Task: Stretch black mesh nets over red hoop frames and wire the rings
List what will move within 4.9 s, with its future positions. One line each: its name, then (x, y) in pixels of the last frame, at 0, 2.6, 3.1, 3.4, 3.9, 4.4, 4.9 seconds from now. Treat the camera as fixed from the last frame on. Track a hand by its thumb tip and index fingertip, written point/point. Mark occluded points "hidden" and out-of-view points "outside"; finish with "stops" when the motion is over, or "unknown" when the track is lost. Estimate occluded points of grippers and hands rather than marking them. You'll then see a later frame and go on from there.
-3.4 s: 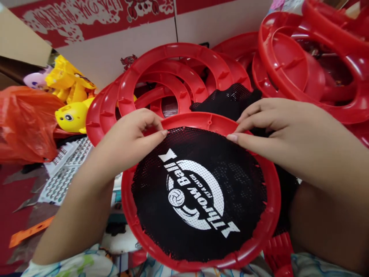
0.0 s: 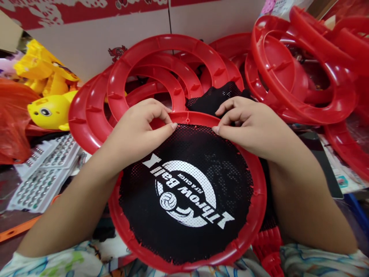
red hoop with black Throw Ball mesh: (187, 190) (184, 165) (180, 170) (181, 171) (145, 150) (99, 178) (84, 168)
red ribbed cover ring: (304, 68) hidden (220, 132) (186, 163) (161, 135) (113, 131) hidden
left hand: (174, 122)/(169, 128) (109, 188)/(127, 169) (65, 206)/(123, 170) (116, 195)/(118, 173) (68, 181)/(67, 188) (148, 244)/(126, 195) unknown

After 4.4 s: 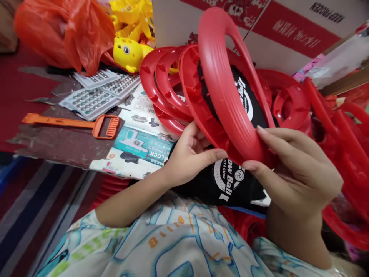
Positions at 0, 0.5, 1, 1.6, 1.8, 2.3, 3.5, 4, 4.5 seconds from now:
red hoop with black Throw Ball mesh: (226, 106) (222, 99) (222, 94) (216, 95) (217, 100) (213, 93) (216, 100) (252, 99) hidden
red ribbed cover ring: (236, 91) (237, 90) (228, 91) (230, 84) (229, 81) (224, 86) (216, 103) (251, 91) hidden
left hand: (227, 147)/(216, 125) (245, 140)/(228, 109) (239, 142)/(225, 110) (245, 145)/(224, 111) (242, 143)/(221, 112) (244, 141)/(222, 111) (213, 134)/(203, 132) (179, 159)/(166, 153) unknown
right hand: (237, 159)/(264, 122) (258, 154)/(281, 120) (251, 156)/(263, 122) (255, 152)/(275, 121) (258, 149)/(273, 121) (252, 153)/(262, 124) (215, 160)/(208, 142) unknown

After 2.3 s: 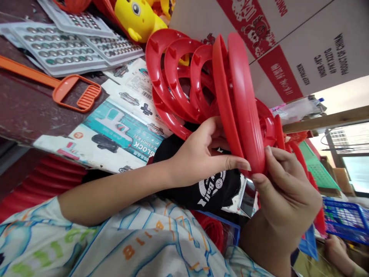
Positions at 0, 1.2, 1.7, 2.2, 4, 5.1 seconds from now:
red hoop with black Throw Ball mesh: (234, 106) (228, 112) (266, 125) hidden hidden hidden
red ribbed cover ring: (247, 104) (227, 115) (268, 118) hidden hidden hidden
left hand: (259, 164)/(239, 127) (218, 144)/(204, 138) (188, 166)/(177, 157) unknown
right hand: (246, 170)/(268, 150) (209, 168)/(210, 150) unknown

